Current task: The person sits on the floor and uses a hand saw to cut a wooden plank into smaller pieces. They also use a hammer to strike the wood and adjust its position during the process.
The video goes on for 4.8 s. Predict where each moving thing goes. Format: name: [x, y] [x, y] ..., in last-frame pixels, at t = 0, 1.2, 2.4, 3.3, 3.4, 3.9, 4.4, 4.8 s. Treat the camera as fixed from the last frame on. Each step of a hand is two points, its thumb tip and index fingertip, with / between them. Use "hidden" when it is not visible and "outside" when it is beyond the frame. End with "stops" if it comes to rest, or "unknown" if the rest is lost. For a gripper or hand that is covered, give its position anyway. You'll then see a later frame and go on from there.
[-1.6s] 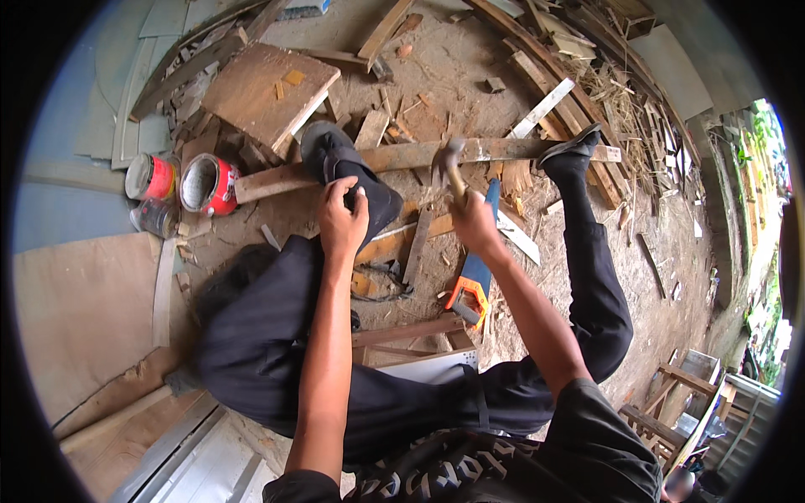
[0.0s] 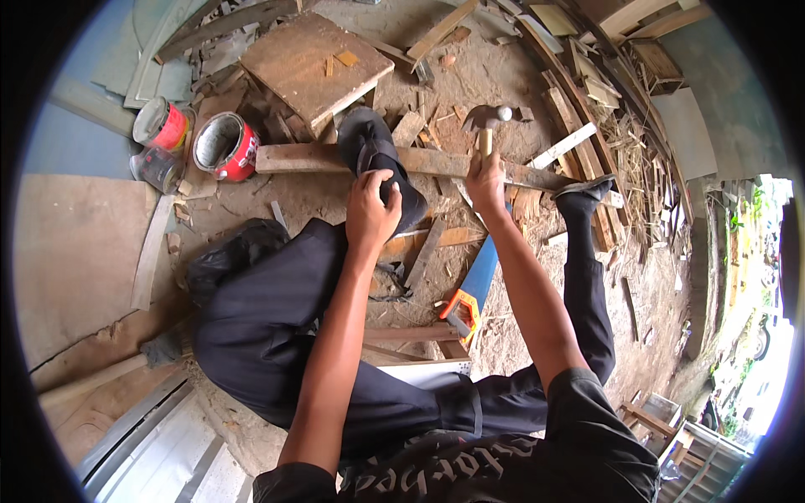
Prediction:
claw hammer with wooden handle: [485, 136] [452, 139] [449, 136] [447, 154] [448, 152] [447, 250] [427, 267] [427, 267]
hand saw with orange handle: [477, 279] [477, 279] [477, 279] [477, 279] [477, 279] [477, 279] [480, 260] [473, 259]
right hand: [472, 149]/[479, 159] [447, 150]/[455, 162] [438, 158]/[450, 164] [431, 173]/[439, 178] [433, 172]/[440, 178] [437, 278]/[444, 280] [463, 286]/[464, 288] [439, 301]/[441, 297]

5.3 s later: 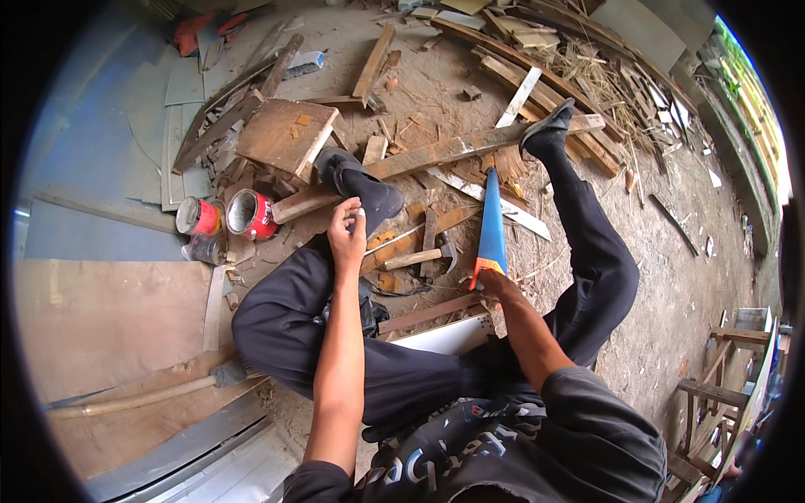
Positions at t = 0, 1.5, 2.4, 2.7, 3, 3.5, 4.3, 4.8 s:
hand saw with orange handle: [492, 233] [479, 198] [466, 141] [453, 123] [451, 127] [435, 115] [445, 154] [452, 151]
long weathered wooden plank: [434, 153] [434, 153] [443, 163] [448, 172] [449, 175] [451, 182] [449, 178] [450, 172]
left hand: [366, 207]/[363, 196] [421, 197]/[419, 190] [419, 151]/[415, 160] [419, 151]/[416, 164] [416, 151]/[413, 162] [422, 162]/[417, 171] [420, 155]/[417, 168] [420, 153]/[418, 166]
right hand: [485, 290]/[478, 277] [462, 211]/[464, 221] [477, 207]/[479, 218] [476, 208]/[485, 217] [477, 225]/[486, 209] [465, 190]/[469, 192] [453, 257]/[464, 266] [475, 228]/[479, 241]

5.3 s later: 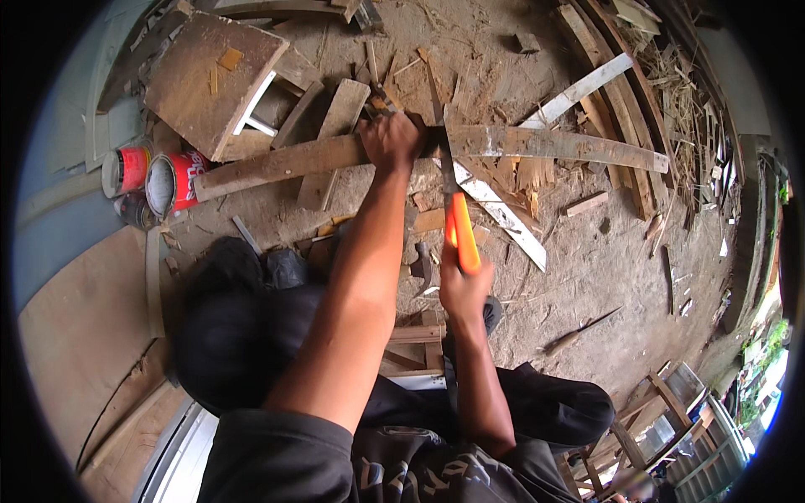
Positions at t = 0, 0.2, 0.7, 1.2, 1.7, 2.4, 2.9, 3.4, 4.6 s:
hand saw with orange handle: [452, 182] [456, 249] [455, 268] [454, 265] [446, 142] [444, 163] [439, 182] [456, 223] [459, 254]
long weathered wooden plank: [440, 141] [435, 141] [434, 142] [437, 139] [445, 138] [434, 140] [423, 141] [442, 136] [427, 136]
right hand: [447, 255]/[444, 263] [454, 310]/[453, 323] [454, 331]/[454, 322] [449, 326]/[449, 336] [435, 202]/[439, 207] [446, 237]/[447, 246] [445, 258]/[447, 269] [449, 292]/[450, 297] [457, 333]/[465, 311]

